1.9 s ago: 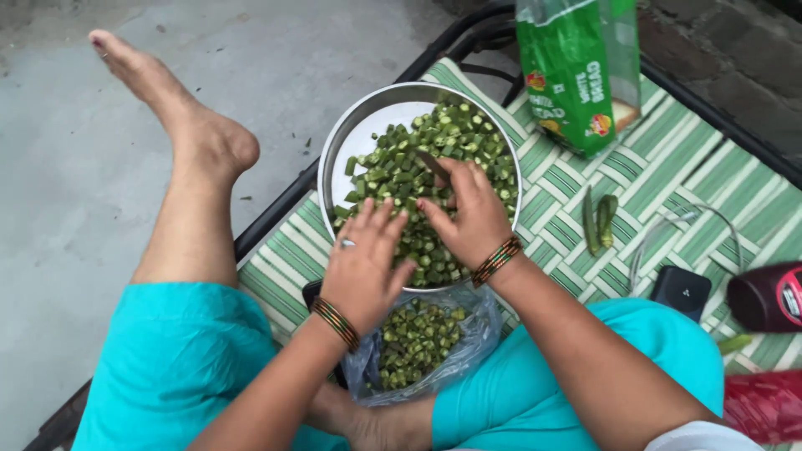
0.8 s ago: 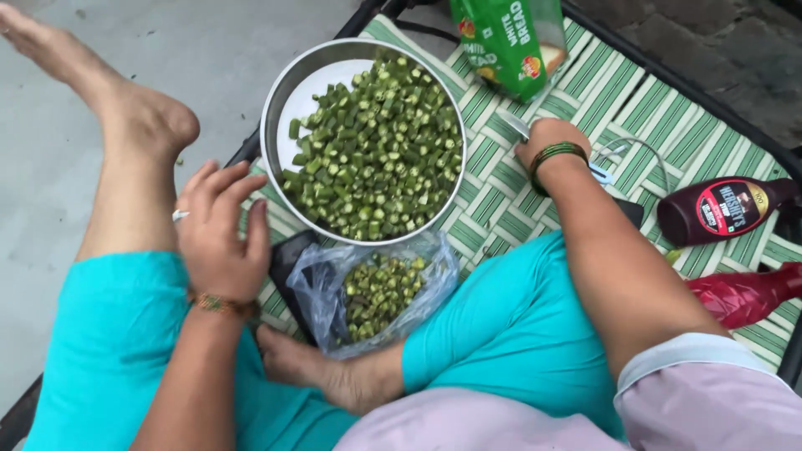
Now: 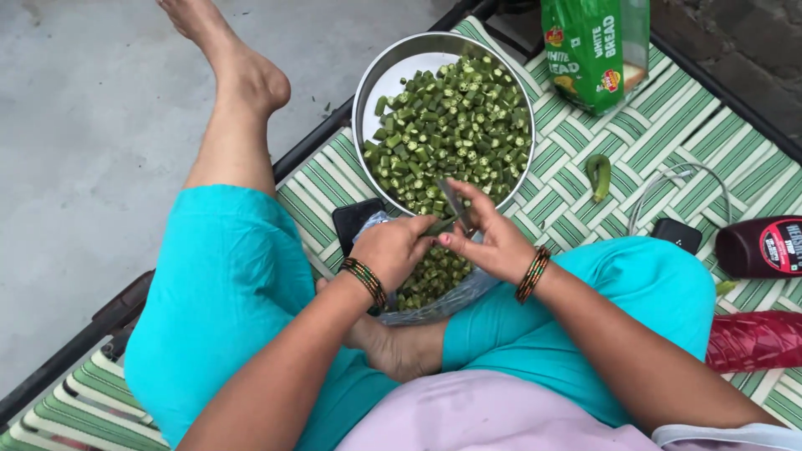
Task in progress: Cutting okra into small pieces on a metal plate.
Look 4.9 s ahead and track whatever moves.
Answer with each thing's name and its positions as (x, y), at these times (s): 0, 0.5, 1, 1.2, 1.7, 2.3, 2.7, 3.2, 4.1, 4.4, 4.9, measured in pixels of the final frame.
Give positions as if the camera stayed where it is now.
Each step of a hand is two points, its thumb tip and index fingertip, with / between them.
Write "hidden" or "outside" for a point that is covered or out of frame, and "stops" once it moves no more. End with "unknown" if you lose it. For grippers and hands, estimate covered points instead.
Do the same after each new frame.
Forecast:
small knife with light blue handle: (459, 209) (453, 218) (441, 219) (438, 231) (432, 235) (449, 233) (442, 233) (440, 200) (440, 135) (422, 137) (414, 135)
straight slender okra pod: (439, 228) (441, 224) (430, 223) (421, 238) (429, 247) (370, 177) (371, 177) (396, 187) (412, 150) (415, 148) (405, 152)
left hand: (430, 241)/(432, 222) (438, 246)/(432, 226) (428, 245)/(421, 229) (412, 215)/(408, 194) (426, 229)/(428, 223) (365, 168)/(356, 163) (369, 169)/(360, 165) (373, 167)/(379, 173) (391, 158)/(400, 154) (400, 162)/(407, 154) (402, 165)/(407, 156)
right hand: (443, 243)/(451, 182) (448, 229)/(436, 199) (444, 233)/(430, 209) (434, 250)/(424, 210) (433, 255)/(419, 219) (429, 279)/(401, 233) (425, 279)/(397, 232) (435, 219)/(435, 165) (426, 158)/(432, 114) (423, 156)/(416, 126) (415, 158)/(414, 122)

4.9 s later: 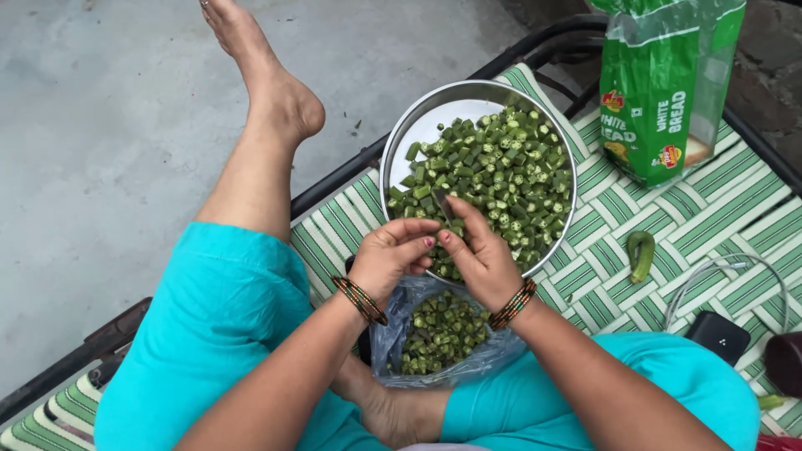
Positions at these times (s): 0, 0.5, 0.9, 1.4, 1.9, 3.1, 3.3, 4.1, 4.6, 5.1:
small knife with light blue handle: (449, 213) (454, 214) (442, 217) (535, 233) (640, 228) (456, 320) (455, 317) (461, 321) (444, 326) (432, 332)
thick curved okra pod: (643, 254) (643, 254) (643, 254) (643, 254) (617, 268) (445, 331) (447, 328) (424, 309) (439, 323) (427, 304)
left hand: (430, 240)/(437, 229) (425, 237)/(432, 223) (431, 236)/(435, 218) (411, 248)/(418, 222) (389, 255)/(392, 234) (437, 314)/(444, 292) (438, 314)/(446, 303) (409, 295)/(414, 287) (425, 308)/(433, 300) (425, 302)/(427, 291)
right hand: (446, 237)/(450, 198) (438, 242)/(453, 191) (442, 235)/(438, 203) (552, 183)/(539, 164) (608, 254)/(646, 236) (461, 332)/(442, 298) (453, 325)/(437, 293) (454, 346)/(449, 296) (440, 353)/(427, 305) (440, 347)/(424, 319)

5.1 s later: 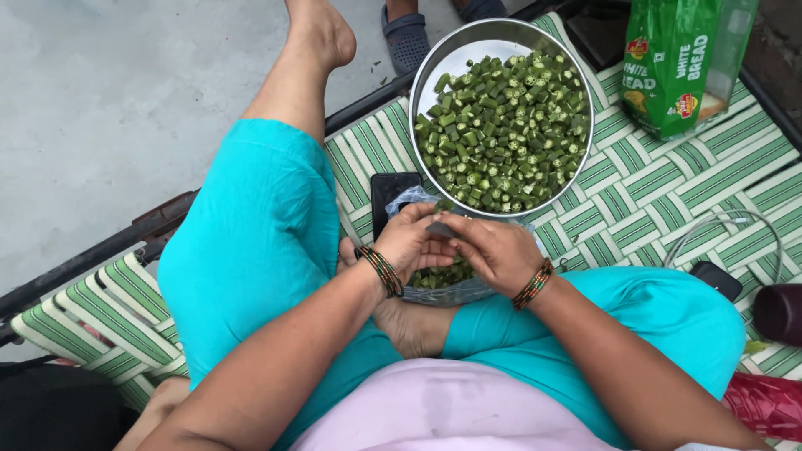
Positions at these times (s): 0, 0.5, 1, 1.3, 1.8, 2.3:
small knife with light blue handle: (449, 231) (459, 221) (465, 207) (465, 216) (474, 203) (489, 193)
thick curved okra pod: (442, 218) (415, 205) (437, 223) (443, 235) (455, 224) (435, 209)
left hand: (442, 214)/(442, 210) (403, 190)/(417, 188) (429, 205)/(432, 202) (443, 225)/(446, 204) (455, 238)/(465, 213) (453, 227)/(457, 206)
right hand: (455, 246)/(442, 217) (463, 242)/(456, 197) (478, 228)/(467, 188) (456, 243)/(457, 192) (472, 217)/(480, 197) (483, 204)/(473, 196)

